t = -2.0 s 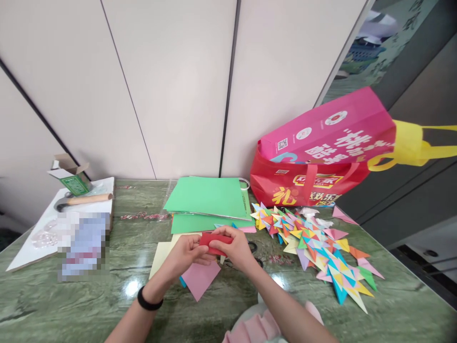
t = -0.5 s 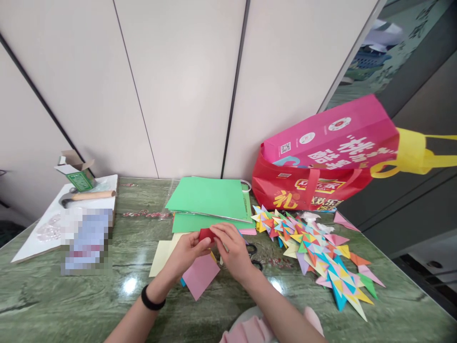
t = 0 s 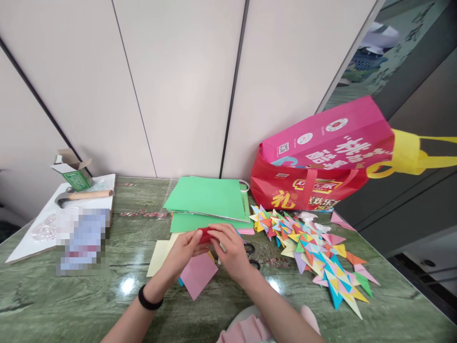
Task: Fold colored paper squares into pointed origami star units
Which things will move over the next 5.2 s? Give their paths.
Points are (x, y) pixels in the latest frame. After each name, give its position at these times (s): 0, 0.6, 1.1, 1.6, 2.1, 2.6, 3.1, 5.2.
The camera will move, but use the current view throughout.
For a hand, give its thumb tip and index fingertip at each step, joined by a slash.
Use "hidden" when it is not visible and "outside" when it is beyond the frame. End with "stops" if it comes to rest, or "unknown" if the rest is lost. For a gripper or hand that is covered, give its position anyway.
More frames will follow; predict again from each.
red paper square: (206, 234) (206, 229) (212, 232) (214, 230) (214, 231) (213, 232) (212, 233) (207, 230)
left hand: (207, 231)/(215, 236) (202, 228)/(209, 225) (212, 241)/(213, 228) (208, 238)/(210, 233) (208, 238)/(210, 237) (209, 241)/(211, 236) (209, 243)/(213, 236) (204, 236)/(207, 232)
right hand: (214, 239)/(205, 232) (205, 248)/(203, 249) (210, 241)/(212, 241) (211, 238)/(214, 237) (211, 238)/(217, 235) (210, 239)/(217, 237) (210, 239)/(215, 239) (210, 244)/(219, 214)

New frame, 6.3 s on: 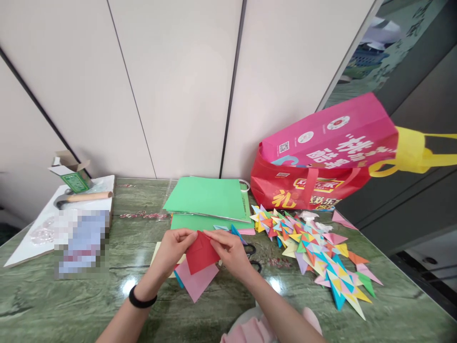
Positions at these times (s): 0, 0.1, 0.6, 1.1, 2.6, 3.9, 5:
red paper square: (202, 252) (201, 253) (202, 256) (206, 254) (207, 261) (212, 264) (199, 256)
left hand: (201, 234)/(201, 241) (199, 234)/(200, 241) (204, 236)/(205, 244) (209, 242)/(209, 249) (214, 251)/(199, 261) (217, 253)/(204, 261) (197, 233)/(192, 243)
right hand: (213, 240)/(202, 233) (211, 242)/(200, 235) (208, 244)/(210, 241) (211, 241)/(212, 237) (209, 241)/(208, 244) (209, 242)/(212, 248) (211, 245)/(212, 247)

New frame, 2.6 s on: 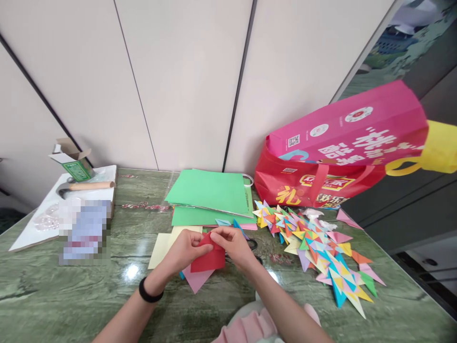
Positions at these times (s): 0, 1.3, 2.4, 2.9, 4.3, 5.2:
red paper square: (208, 254) (213, 258) (200, 249) (203, 242) (212, 220) (216, 219)
left hand: (216, 245)/(200, 254) (219, 247)/(205, 255) (199, 226)/(194, 236) (201, 223)/(196, 234) (207, 234)/(209, 232) (211, 231)/(211, 228)
right hand: (211, 235)/(209, 238) (211, 236)/(214, 241) (213, 238)/(214, 241) (213, 231)/(213, 228) (215, 232)/(215, 234) (218, 229)/(219, 232)

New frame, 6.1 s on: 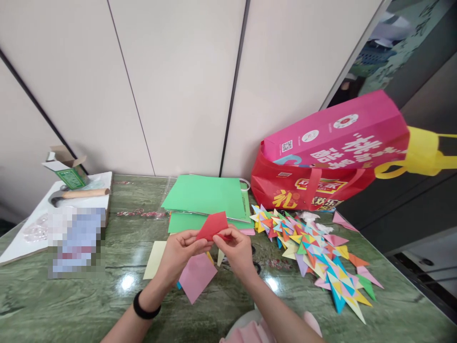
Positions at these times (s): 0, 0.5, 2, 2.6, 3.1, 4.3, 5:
red paper square: (214, 226) (213, 226) (210, 228) (212, 229) (211, 229) (197, 222) (211, 247)
left hand: (209, 241)/(208, 235) (209, 241)/(208, 235) (209, 241)/(209, 241) (211, 242)/(210, 242) (210, 241)/(209, 241) (194, 232)/(191, 232) (207, 244)/(201, 243)
right hand: (215, 236)/(217, 239) (216, 237)/(217, 239) (210, 243)/(213, 234) (212, 244)/(217, 227) (212, 243)/(218, 224) (217, 235)/(223, 226) (212, 242)/(214, 226)

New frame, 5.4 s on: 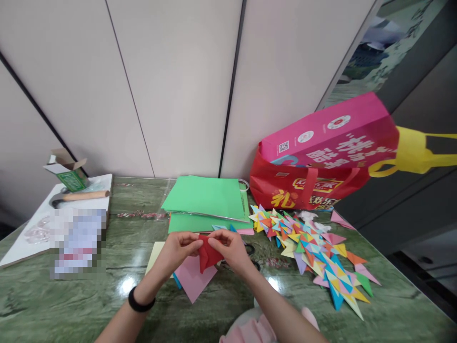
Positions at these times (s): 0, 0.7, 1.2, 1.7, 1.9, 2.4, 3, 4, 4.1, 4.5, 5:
red paper square: (208, 252) (204, 263) (204, 265) (206, 265) (204, 264) (205, 263) (209, 266) (202, 248) (201, 249) (202, 251) (204, 248)
left hand: (207, 242)/(206, 243) (208, 248)/(210, 252) (208, 245)/(201, 259) (209, 245)/(200, 258) (210, 245)/(199, 257) (208, 238)/(198, 253) (214, 250)/(206, 262) (205, 236)/(203, 242) (205, 236)/(203, 242) (206, 239)/(205, 242) (207, 241)/(206, 245)
right hand: (209, 241)/(208, 240) (208, 243)/(207, 245) (206, 247)/(205, 250) (206, 247)/(206, 253) (206, 247)/(205, 251) (208, 242)/(206, 245) (210, 239)/(211, 246) (209, 245)/(200, 233) (207, 246)/(199, 234) (207, 243)/(206, 242) (208, 243)/(211, 239)

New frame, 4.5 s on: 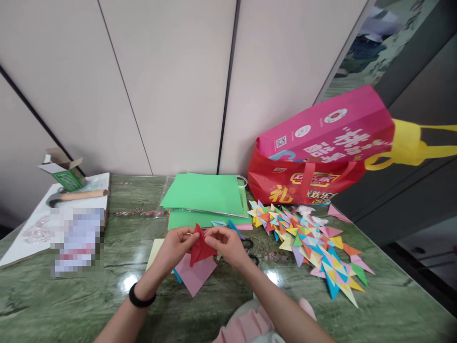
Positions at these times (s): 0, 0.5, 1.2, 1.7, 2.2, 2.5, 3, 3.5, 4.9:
left hand: (204, 235)/(203, 238) (206, 236)/(204, 241) (207, 238)/(203, 246) (206, 238)/(202, 246) (209, 241)/(202, 252) (209, 243)/(203, 253) (209, 245)/(202, 256) (210, 250)/(199, 259) (209, 242)/(206, 250)
right hand: (205, 238)/(204, 237) (206, 239)/(210, 235) (205, 242)/(208, 238) (206, 243)/(203, 238) (204, 244)/(205, 240) (208, 236)/(209, 231) (210, 233)/(209, 234) (211, 230)/(211, 234) (209, 237)/(211, 232)

